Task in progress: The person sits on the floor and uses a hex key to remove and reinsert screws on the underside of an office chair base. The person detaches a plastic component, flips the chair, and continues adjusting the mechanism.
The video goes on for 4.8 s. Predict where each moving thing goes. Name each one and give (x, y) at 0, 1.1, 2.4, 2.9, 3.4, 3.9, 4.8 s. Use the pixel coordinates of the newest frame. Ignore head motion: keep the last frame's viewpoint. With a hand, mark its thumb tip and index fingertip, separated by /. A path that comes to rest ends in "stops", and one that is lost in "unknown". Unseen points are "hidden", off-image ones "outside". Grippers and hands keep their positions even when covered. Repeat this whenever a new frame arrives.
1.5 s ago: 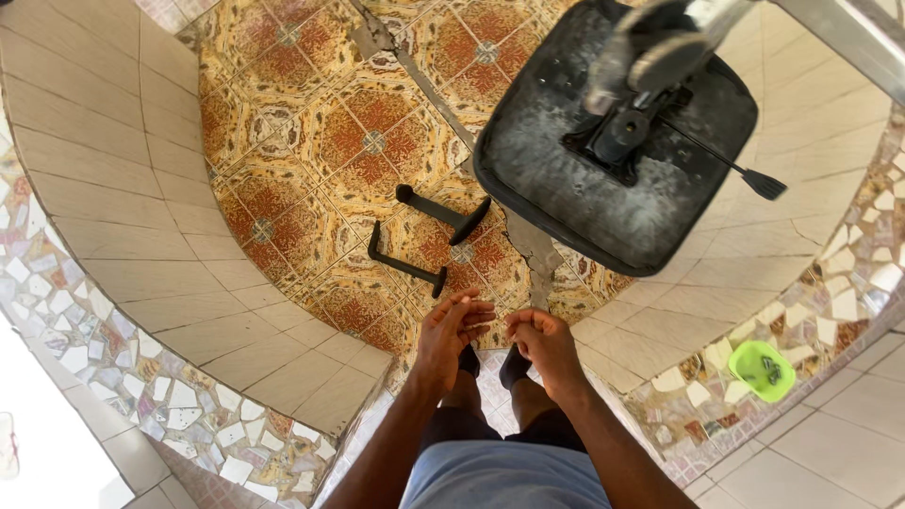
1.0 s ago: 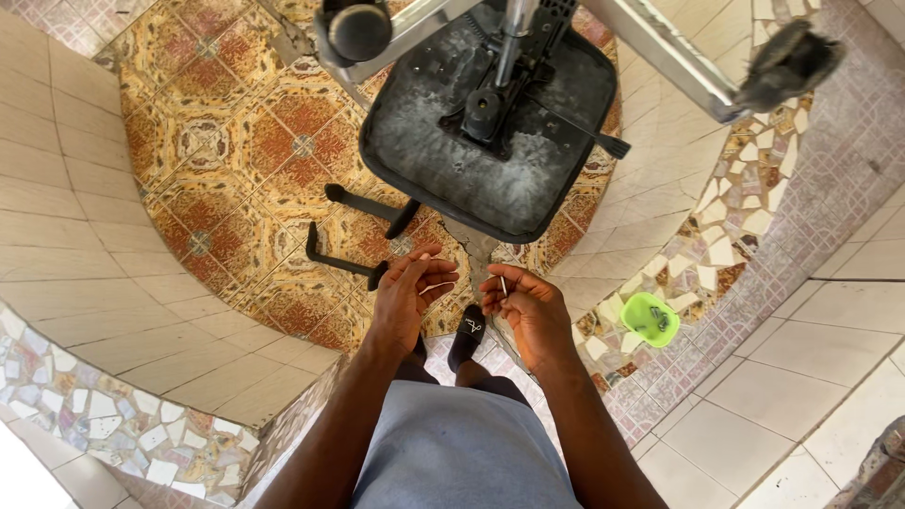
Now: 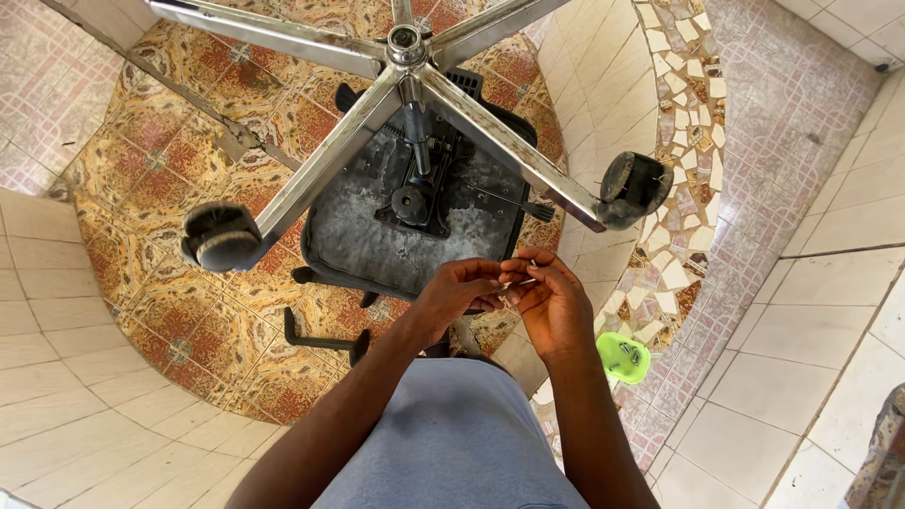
black office chair with chrome base: (419, 181) (419, 181) (419, 181) (419, 181) (419, 181) (410, 64) (403, 85)
silver hex key: (520, 280) (533, 37) outside outside outside outside hidden
left hand: (496, 279)/(505, 275) (511, 44)/(520, 45) outside outside outside (489, 46)/(492, 49) (485, 96)/(491, 129)
right hand: (535, 267)/(523, 253) (546, 22)/(551, 38) outside outside outside outside outside

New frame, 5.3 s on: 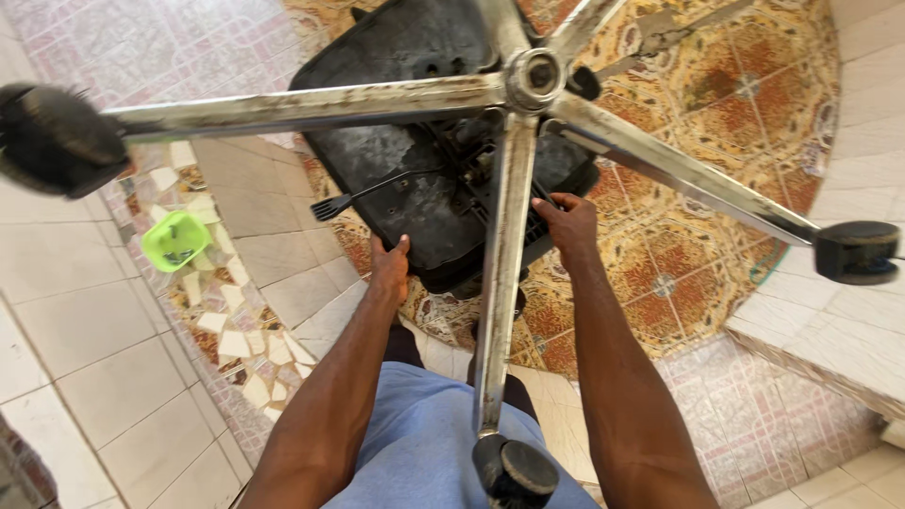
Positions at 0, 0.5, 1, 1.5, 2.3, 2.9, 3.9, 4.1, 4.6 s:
black office chair with chrome base: (455, 141) (430, 123) (454, 116) (444, 131) (440, 145) (442, 141) (410, 152) stops
silver hex key: hidden hidden hidden hidden (454, 244) (439, 234) (435, 203) (428, 205) (424, 196)
left hand: (407, 237)/(379, 222) (347, 199)/(324, 179) (350, 168)/(337, 143) (346, 145)/(337, 117) (348, 115)/(345, 97) (354, 121)/(354, 106) (362, 154)/(362, 137) (387, 178)/(394, 156) (391, 197)/(403, 175)
right hand: (534, 204)/(544, 199) (473, 222)/(485, 218) (444, 243)/(449, 247) (419, 249)/(430, 254) (445, 237)/(445, 233) (426, 231)/(440, 226) (417, 213)/(433, 187) (416, 212)/(427, 183) (423, 206)/(418, 192)

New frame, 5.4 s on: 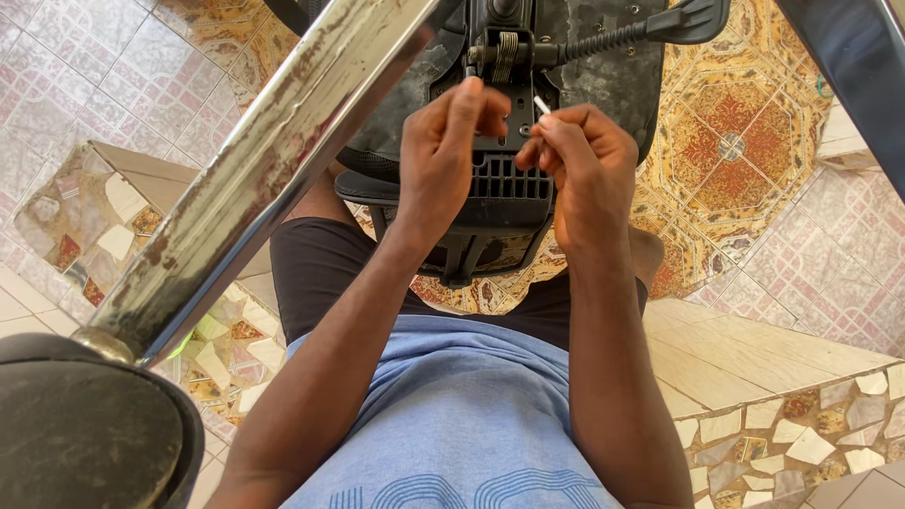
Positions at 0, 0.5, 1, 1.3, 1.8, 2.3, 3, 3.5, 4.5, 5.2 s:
silver hex key: (544, 110) (537, 113) (504, 92) (495, 96) (481, 108) (473, 107) (492, 93) (486, 99) (482, 176) (502, 144)
left hand: (475, 94)/(497, 114) (491, 158)/(470, 95) (487, 142)/(469, 90) (465, 147)/(455, 90) (438, 145)/(417, 87) (479, 139)/(467, 103) (474, 128)/(485, 93) (467, 137)/(485, 114) (470, 163)/(475, 159) (475, 153)/(474, 112)
right hand: (548, 119)/(541, 131) (556, 118)/(549, 93) (495, 87)/(500, 97) (493, 93)/(503, 97) (486, 98)/(490, 107) (471, 99)/(489, 122) (495, 94)/(483, 97) (489, 102)/(483, 103) (489, 193)/(485, 182) (506, 156)/(494, 168)

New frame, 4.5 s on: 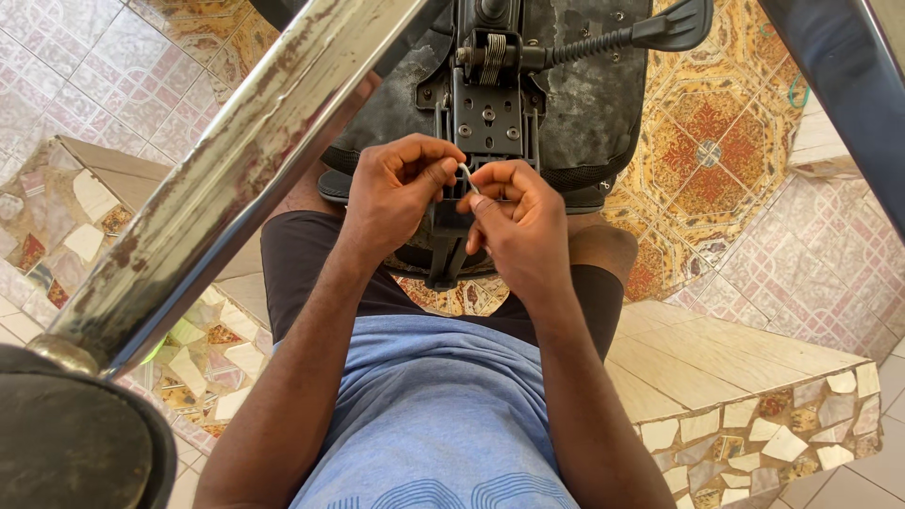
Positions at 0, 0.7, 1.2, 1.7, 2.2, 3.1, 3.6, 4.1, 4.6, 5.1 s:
silver hex key: (468, 177) (488, 144) (468, 145) (473, 146) (473, 142) (472, 131) (469, 131) (464, 131) (463, 129) (472, 122)
left hand: (456, 163)/(460, 159) (461, 152)/(459, 111) (460, 149)/(466, 112) (456, 147)/(472, 124) (457, 145)/(474, 119) (452, 142)/(469, 118) (450, 146)/(465, 121) (450, 147)/(463, 120) (453, 148)/(452, 109) (450, 157)/(460, 124)
right hand: (474, 193)/(470, 182) (491, 156)/(480, 168) (466, 152)/(458, 163) (471, 158)/(457, 164) (472, 150)/(458, 160) (472, 137)/(454, 142) (468, 138)/(453, 149) (464, 128)/(452, 147) (464, 128)/(450, 147) (476, 119)/(487, 119)

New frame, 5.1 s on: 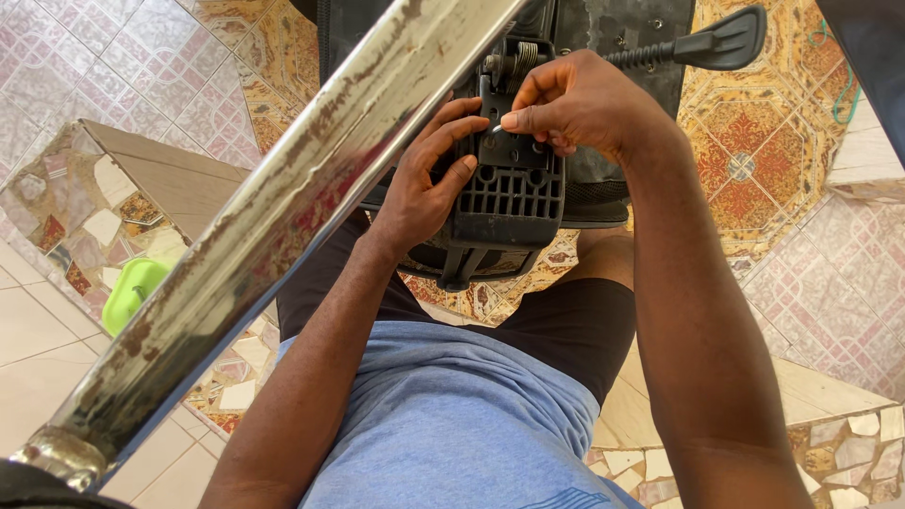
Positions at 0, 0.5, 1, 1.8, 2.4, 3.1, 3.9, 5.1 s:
silver hex key: (501, 126) (511, 106) (569, 169) (546, 166) (558, 147) (552, 133) (557, 126) (521, 119)
left hand: (475, 162)/(489, 127) (479, 160)/(491, 130) (481, 160)/(505, 143) (479, 159)/(500, 143) (477, 159)/(498, 143) (509, 207)/(478, 94) (508, 209)/(483, 98) (485, 176)/(481, 144)
right hand: (506, 123)/(517, 123) (528, 100)/(515, 105) (568, 158)/(558, 159) (546, 150)/(533, 155) (562, 149)/(545, 159) (555, 135)/(551, 166) (573, 108)/(568, 120) (502, 140)/(497, 131)

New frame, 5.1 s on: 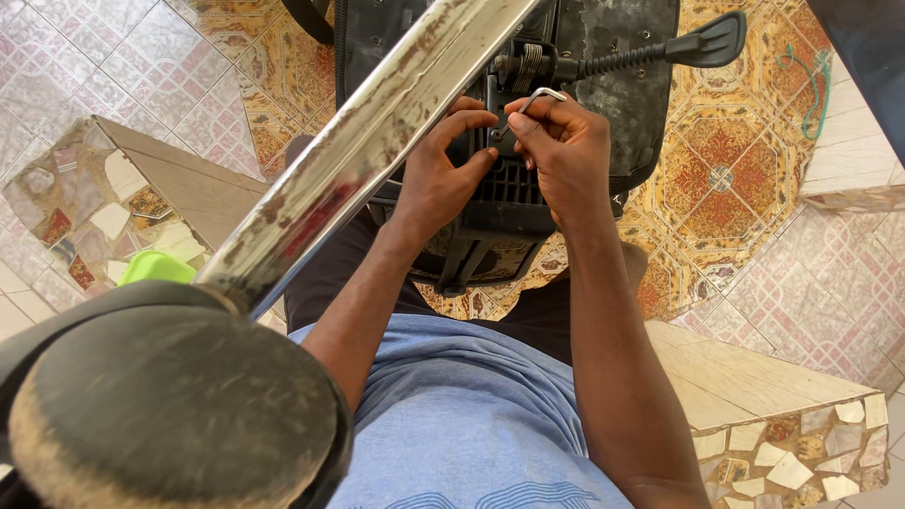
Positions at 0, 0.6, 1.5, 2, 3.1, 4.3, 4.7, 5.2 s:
silver hex key: (533, 99) (502, 99) (504, 86) (496, 108) (492, 96) (501, 107) (510, 88) (489, 103)
left hand: (496, 155)/(494, 124) (493, 138)/(485, 128) (480, 157)/(476, 110) (471, 143)/(477, 117) (471, 145)/(486, 131) stops
right hand: (515, 118)/(510, 111) (493, 121)/(487, 115) (508, 82)/(503, 71) (507, 105)/(496, 101) (505, 86)/(480, 68) (504, 91)/(507, 94) (516, 91)/(516, 48) (511, 97)/(500, 102)

